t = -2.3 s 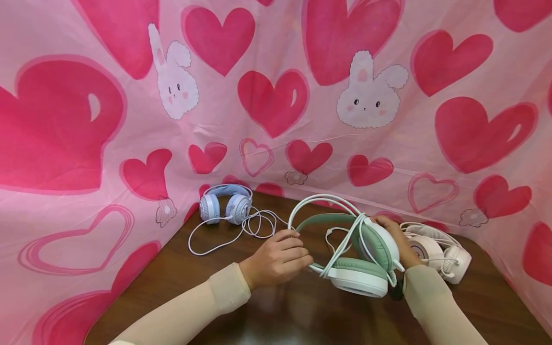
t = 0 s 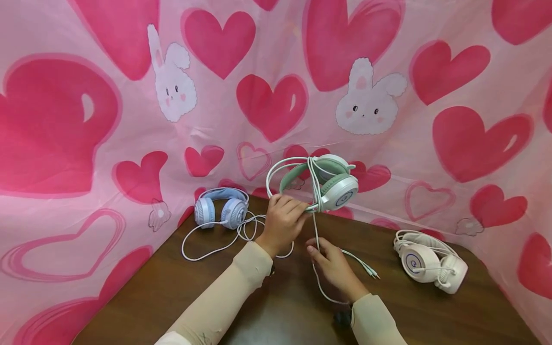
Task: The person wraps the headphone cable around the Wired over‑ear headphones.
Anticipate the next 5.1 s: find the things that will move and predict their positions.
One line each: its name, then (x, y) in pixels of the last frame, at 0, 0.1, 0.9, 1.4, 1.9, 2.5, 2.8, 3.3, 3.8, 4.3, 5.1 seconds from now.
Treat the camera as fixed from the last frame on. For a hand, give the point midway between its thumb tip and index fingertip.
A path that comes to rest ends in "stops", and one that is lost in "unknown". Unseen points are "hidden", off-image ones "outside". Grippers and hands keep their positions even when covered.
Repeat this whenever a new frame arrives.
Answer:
green and white wired headphones: (319, 183) (316, 183) (316, 191) (329, 206) (330, 230) (332, 242) (340, 255) (350, 265) (354, 269) (358, 270) (358, 256)
left hand: (310, 210) (308, 208) (306, 210) (314, 225) (308, 246) (308, 254) (312, 260) (314, 267) (316, 270) (318, 272) (317, 263)
right hand: (307, 249) (306, 249) (321, 247) (350, 256) (365, 248) (401, 265) (402, 246) (401, 236) (396, 232) (390, 233) (384, 230)

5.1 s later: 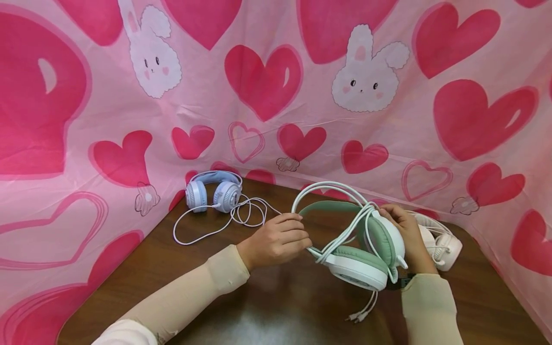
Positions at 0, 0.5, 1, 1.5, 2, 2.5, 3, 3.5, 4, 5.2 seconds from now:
green and white wired headphones: (354, 240) (346, 219) (328, 202) (319, 195) (312, 194) (308, 193) (307, 192) (303, 192) stops
left hand: (311, 247) (312, 240) (306, 230) (303, 224) (301, 222) (297, 220) (295, 218) (292, 217) (289, 216) (287, 217)

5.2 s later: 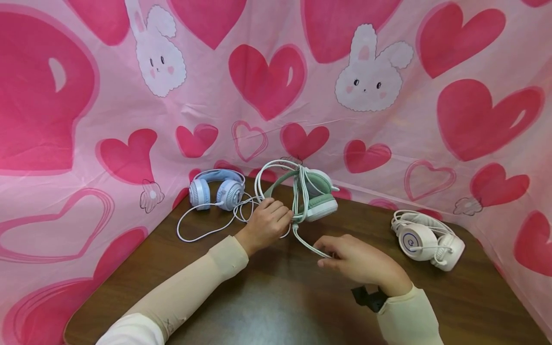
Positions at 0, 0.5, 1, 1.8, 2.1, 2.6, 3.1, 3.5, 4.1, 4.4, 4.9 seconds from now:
green and white wired headphones: (303, 192) (311, 202) (321, 213) (338, 241) (340, 250) (340, 259) (337, 259) (338, 261) (338, 258) (339, 256) (337, 254)
left hand: (289, 215) (294, 220) (301, 230) (309, 249) (306, 256) (299, 262) (294, 262) (294, 264) (295, 263) (295, 263) (293, 255)
right hand: (316, 262) (331, 247) (343, 239) (361, 233) (362, 235) (360, 235) (358, 237) (360, 235) (357, 216) stops

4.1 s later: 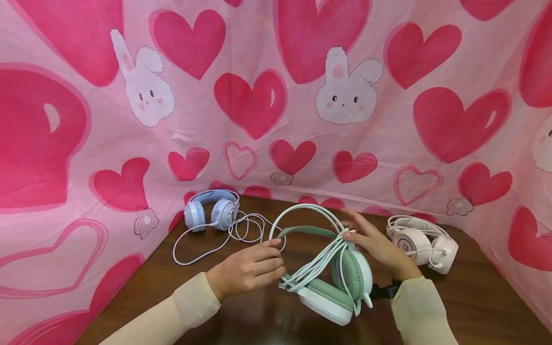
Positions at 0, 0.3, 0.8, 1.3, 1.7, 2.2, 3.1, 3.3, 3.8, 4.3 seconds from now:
green and white wired headphones: (326, 266) (326, 264) (325, 263) (322, 260) (318, 258) (315, 255) (326, 244) (328, 243) (330, 232) (332, 227)
left hand: (282, 274) (283, 274) (281, 266) (281, 262) (279, 258) (276, 253) (244, 242) (235, 235) (212, 219) (198, 210)
right hand: (343, 224) (341, 228) (340, 225) (339, 223) (338, 223) (339, 224) (355, 225) (357, 225) (361, 217) (363, 213)

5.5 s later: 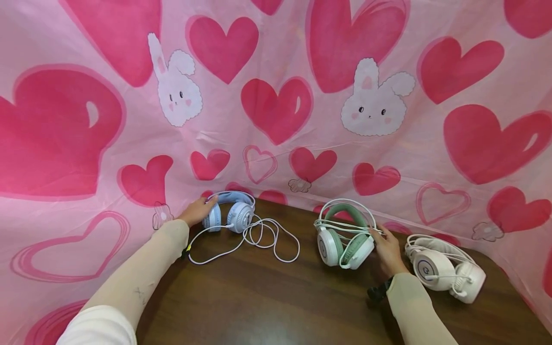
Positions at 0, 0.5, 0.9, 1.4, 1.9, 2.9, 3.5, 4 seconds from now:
light blue wired headphones: (228, 212) (229, 211) (230, 211) (232, 211) (240, 212) (272, 209) (301, 208) (317, 202)
left hand: (210, 198) (212, 198) (215, 205) (216, 203) (217, 196) (250, 193) (276, 192) (289, 187)
right hand: (375, 226) (375, 227) (374, 229) (374, 235) (376, 236) (389, 229) (394, 220) (375, 217)

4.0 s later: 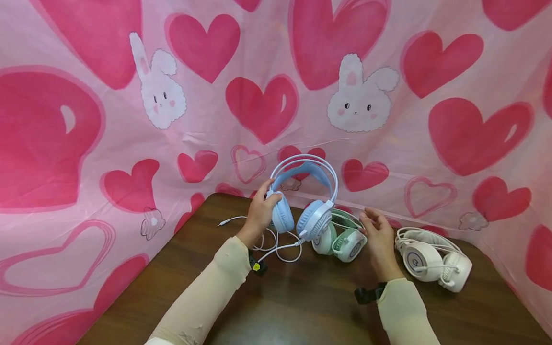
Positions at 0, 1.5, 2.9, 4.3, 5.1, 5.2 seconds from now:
light blue wired headphones: (304, 199) (322, 198) (352, 235) (336, 222) (272, 165) (261, 161)
left hand: (277, 186) (302, 197) (316, 254) (308, 247) (263, 194) (255, 189)
right hand: (364, 213) (347, 209) (386, 214) (375, 212) (341, 249) (347, 245)

